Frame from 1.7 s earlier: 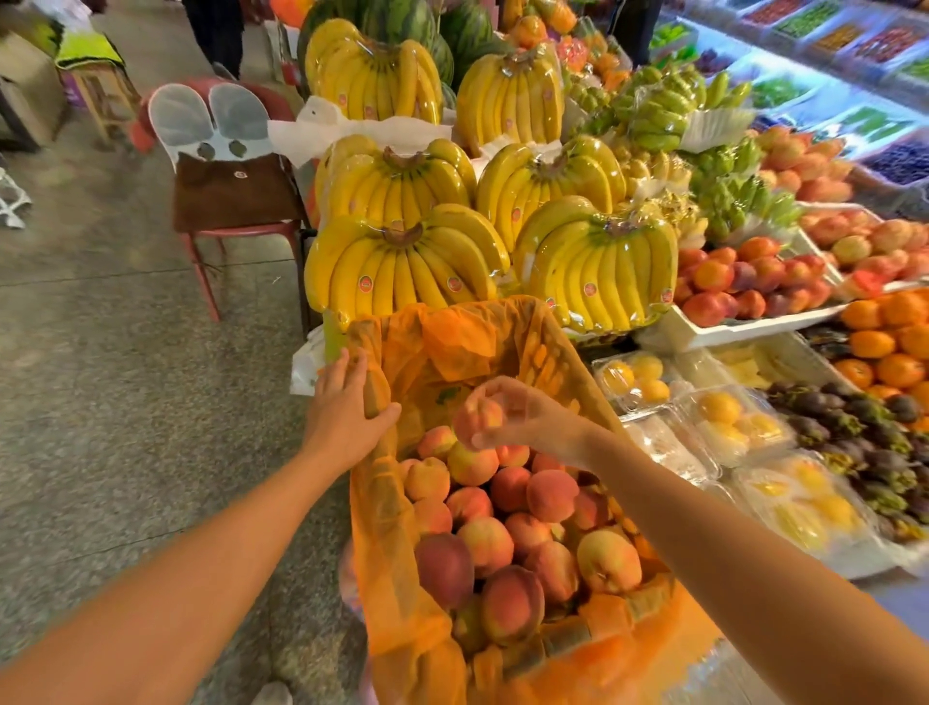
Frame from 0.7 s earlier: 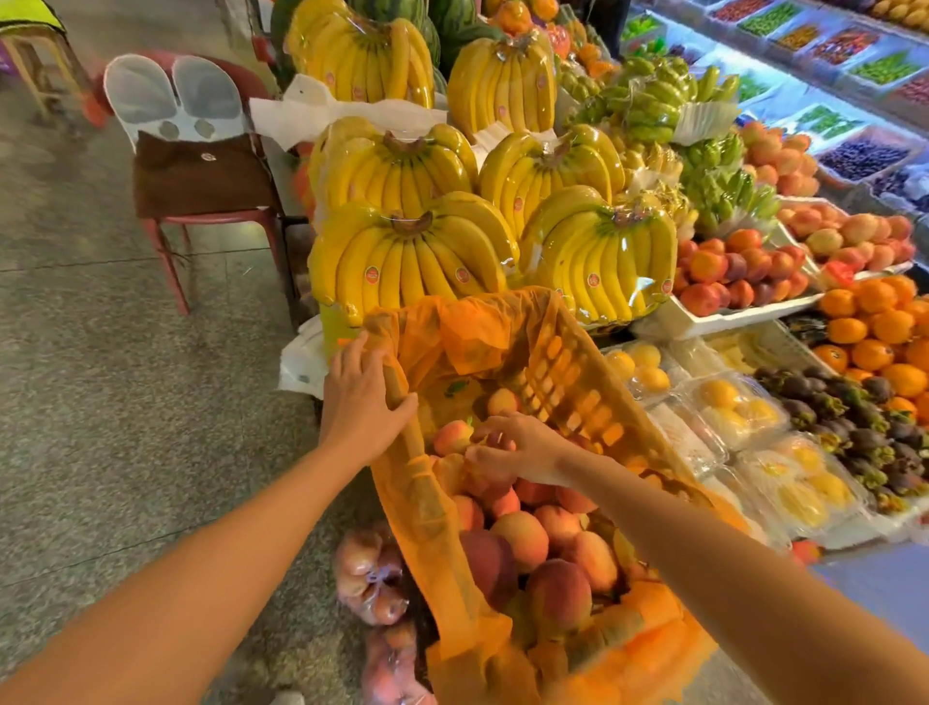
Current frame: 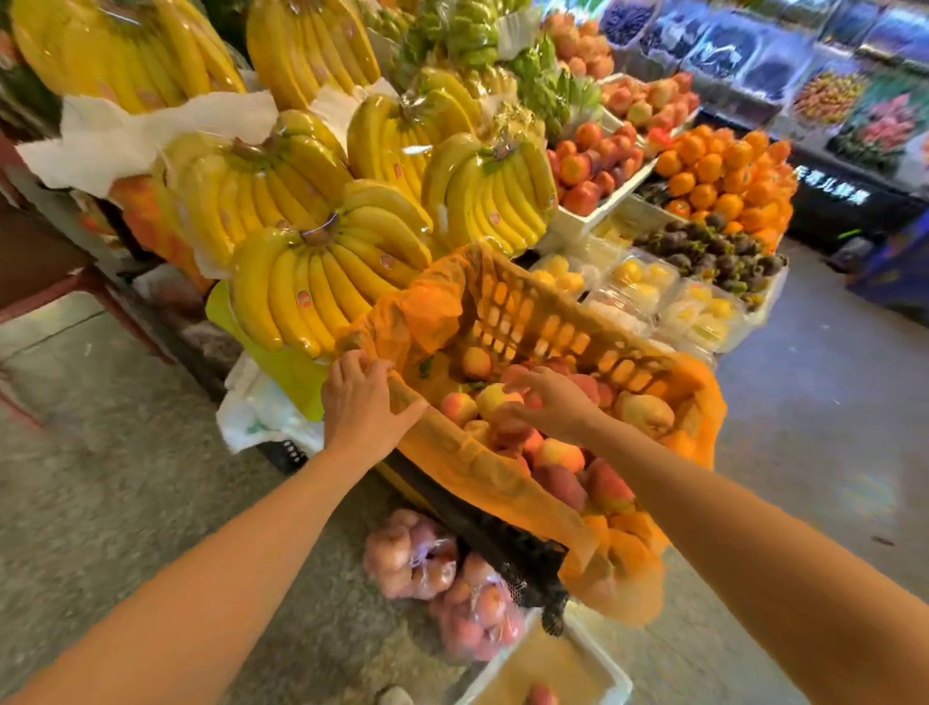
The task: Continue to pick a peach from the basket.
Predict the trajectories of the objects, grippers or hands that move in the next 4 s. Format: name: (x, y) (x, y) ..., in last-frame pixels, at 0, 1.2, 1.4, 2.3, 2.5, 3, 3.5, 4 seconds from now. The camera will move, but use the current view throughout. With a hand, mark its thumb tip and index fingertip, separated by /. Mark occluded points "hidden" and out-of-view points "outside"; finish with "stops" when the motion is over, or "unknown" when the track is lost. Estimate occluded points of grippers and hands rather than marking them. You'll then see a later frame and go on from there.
small orange peach: (476, 362) (476, 362) (476, 362) (476, 362) (476, 362) (467, 351) stops
red-orange peach: (459, 408) (496, 356) (469, 355) (423, 380) stops
left hand: (422, 396)/(386, 361) (441, 306)/(449, 272) (446, 304)/(452, 271) (482, 289)/(492, 276) (469, 296)/(485, 264) (455, 284)/(476, 263) (463, 289)/(478, 278) (449, 302)/(463, 284)
right hand: (500, 405)/(500, 389) (478, 356)/(494, 330) (453, 353)/(469, 329) (499, 368)/(506, 355) (484, 354)/(495, 339) (459, 352)/(478, 336) (477, 368)/(493, 352) (481, 411)/(485, 375)

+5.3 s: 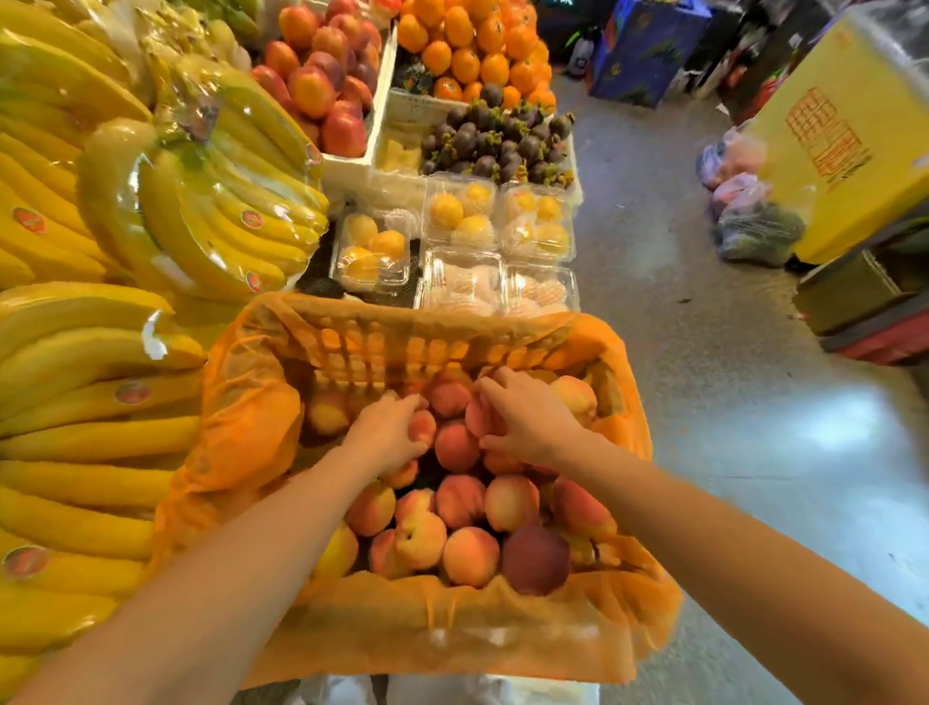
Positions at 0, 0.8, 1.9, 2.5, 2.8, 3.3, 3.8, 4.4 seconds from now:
pale pink peach: (418, 427) (332, 352) (322, 377) (319, 437) (314, 433) hidden hidden hidden
pink-red peach: (483, 416) (413, 401) (340, 455) stops
left hand: (430, 443)/(425, 400) (334, 343)/(337, 335) (324, 367)/(307, 351) (280, 383)/(284, 348) (265, 383)/(275, 345) (268, 384)/(280, 351) (403, 451)/(407, 429) (430, 559)/(434, 506)
right hand: (478, 439)/(479, 385) (402, 425)/(405, 369) (315, 408)/(317, 353) (306, 469)/(306, 410) (297, 459)/(308, 400) (321, 431)/(338, 407) (447, 464)/(446, 420) (453, 466)/(449, 414)

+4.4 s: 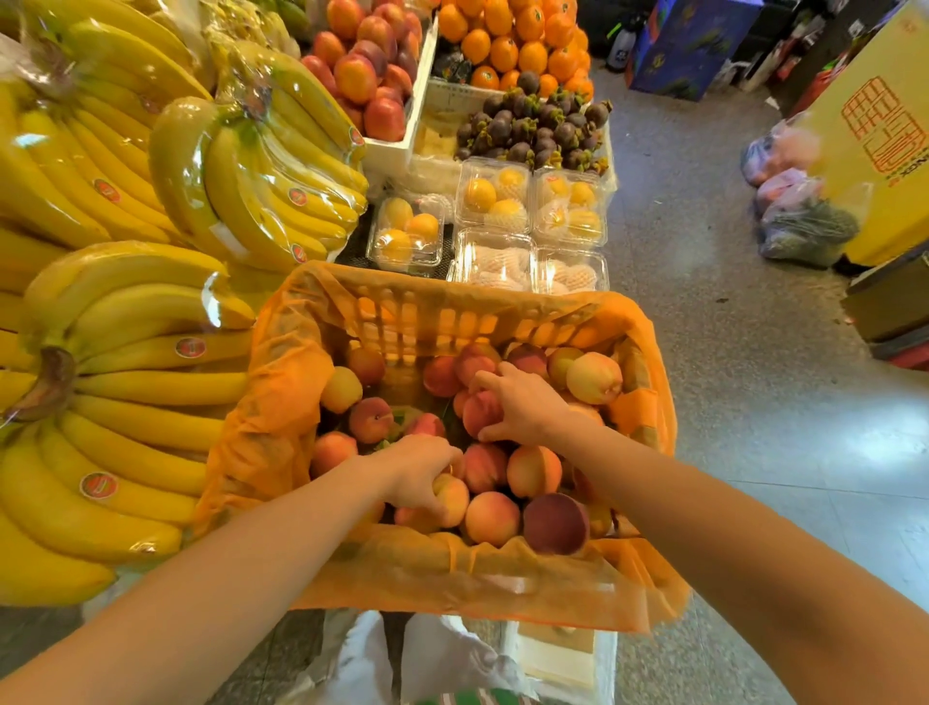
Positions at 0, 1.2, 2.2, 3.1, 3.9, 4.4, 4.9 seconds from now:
yellow-orange peach: (446, 500) (380, 421) (380, 434) (352, 464) (352, 464) (352, 464) hidden
pink-red peach: hidden hidden hidden (440, 425) (431, 445) (386, 418) (390, 416)
left hand: (452, 517)/(457, 470) (387, 416)/(374, 400) (399, 442)/(378, 416) (388, 454)/(384, 426) (447, 468)/(448, 423) (401, 418)/(397, 386) (493, 424)/(488, 402)
right hand: (477, 434)/(474, 385) (409, 406)/(398, 363) (476, 362)/(462, 333) (444, 443)/(431, 395) (486, 432)/(477, 400) (527, 487)/(489, 437) (546, 404)/(534, 370)

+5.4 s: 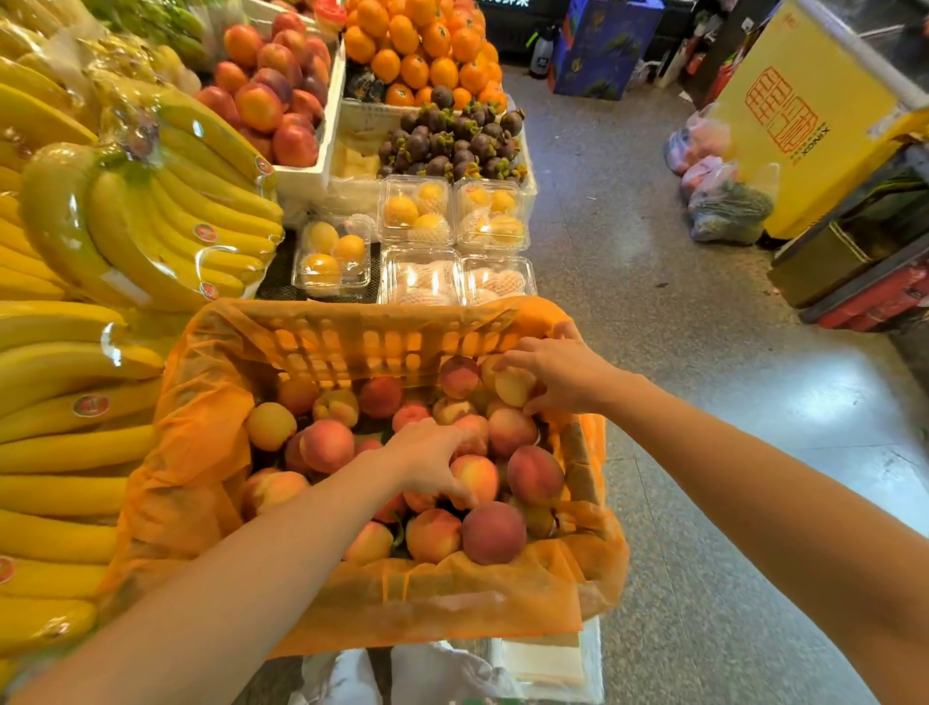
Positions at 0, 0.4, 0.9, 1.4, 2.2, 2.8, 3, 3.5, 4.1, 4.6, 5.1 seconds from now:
large dark red peach: (493, 532) (493, 532) (493, 532) (493, 532) (493, 532) (489, 531) (489, 533) (445, 488) (336, 386) (333, 378) (356, 384)
large pale yellow peach: (514, 382) (514, 381) (395, 425) (369, 493) (364, 478) stops
orange and yellow peach: (473, 480) (466, 477) (333, 456) (309, 540) (327, 537) stops
large red and yellow peach: (534, 474) (534, 474) (534, 474) (534, 474) (534, 474) (533, 479) (530, 479) (525, 480) (395, 416) (372, 417) (378, 420)
left hand: (482, 501)/(480, 447) (484, 497)/(484, 444) (341, 471)/(356, 427) (304, 560)/(334, 502) (406, 465)/(399, 443) (495, 552)/(497, 486) (496, 551)/(490, 484) (459, 499)/(463, 457) (354, 396)/(326, 364) (348, 385)/(322, 360) (371, 404)/(362, 358)
right hand: (522, 409)/(491, 361) (513, 408)/(494, 360) (400, 447)/(380, 402) (371, 514)/(352, 467) (459, 445)/(444, 415) (543, 507)/(491, 476) (542, 498)/(489, 469) (541, 498)/(495, 474) (392, 430)/(398, 391) (363, 435)/(368, 394) (425, 402)/(419, 379)

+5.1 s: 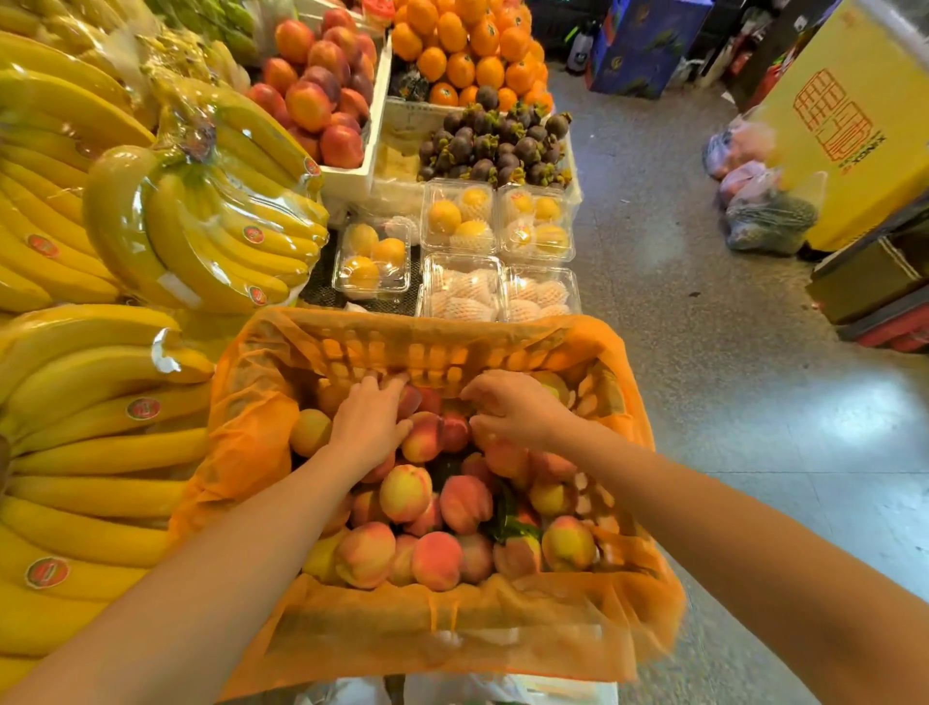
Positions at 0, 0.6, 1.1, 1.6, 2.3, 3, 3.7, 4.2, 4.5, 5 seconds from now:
large dark red peach: (402, 398) (344, 394) stops
streaked red peach: (466, 501) (471, 501) (460, 487) (319, 484) (253, 481) (265, 468) (289, 549) (276, 562) hidden hidden
dusky red peach: hidden (543, 454) (535, 441) (389, 409) (339, 405) (367, 398) (393, 392) stops
left hand: (414, 418)/(406, 370) (489, 527)/(473, 475) (479, 512)/(469, 458) (353, 511)/(319, 453) (274, 492)/(234, 447) (284, 462)/(245, 431) (209, 541)/(196, 494) (209, 521)/(215, 486) (387, 484)/(378, 469) (413, 498)/(407, 453)
right hand: (470, 420)/(463, 395) (550, 484)/(529, 429) (528, 476)/(521, 418) (383, 443)/(377, 385) (329, 432)/(330, 382) (303, 489)/(245, 429) (297, 569)/(259, 523) (322, 520)/(290, 502) (432, 463)/(414, 445) (494, 452)/(470, 439)

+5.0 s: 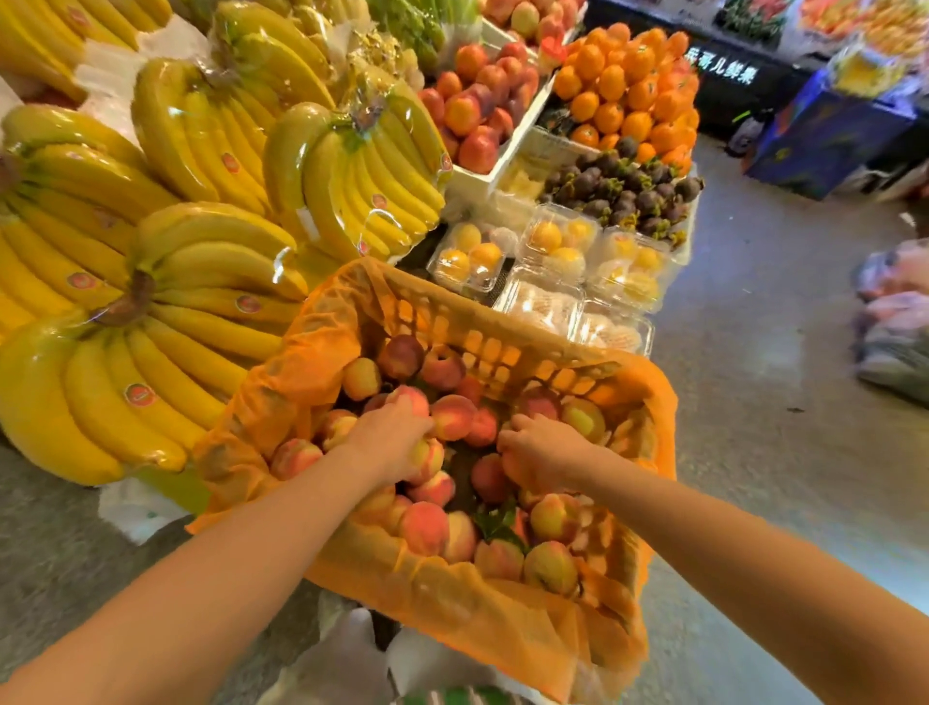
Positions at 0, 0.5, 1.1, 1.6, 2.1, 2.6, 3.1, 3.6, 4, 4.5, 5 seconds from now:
orange-pink peach: (521, 464) (465, 448) (466, 452) (465, 485) stops
yellow-green peach: (582, 420) (582, 420) (582, 420) (582, 420) (582, 420) (576, 417) (576, 416) (569, 421) (542, 438) (486, 442) (448, 411)
dusky pink peach: (537, 406) (537, 406) (537, 406) (537, 406) (537, 406) (537, 406) (537, 406) (537, 406) (509, 402) (457, 399) (381, 399)
left hand: (422, 461)/(432, 422) (415, 444)/(420, 416) (429, 449)/(426, 421) (473, 468)/(479, 445) (458, 400)/(471, 382) (465, 394)/(475, 379) (511, 422)/(539, 389) (536, 418)/(545, 382) (507, 422)/(529, 390) (453, 419)/(478, 394) (379, 414)/(403, 374)
right hand: (510, 455)/(493, 435) (457, 469)/(466, 419) (476, 453)/(475, 416) (541, 437)/(553, 400) (561, 429)/(578, 411) (551, 423)/(580, 416) (567, 434)/(590, 412) (557, 415)/(589, 403) (529, 432)/(561, 421) (473, 440)/(494, 418) (440, 407)/(456, 385)

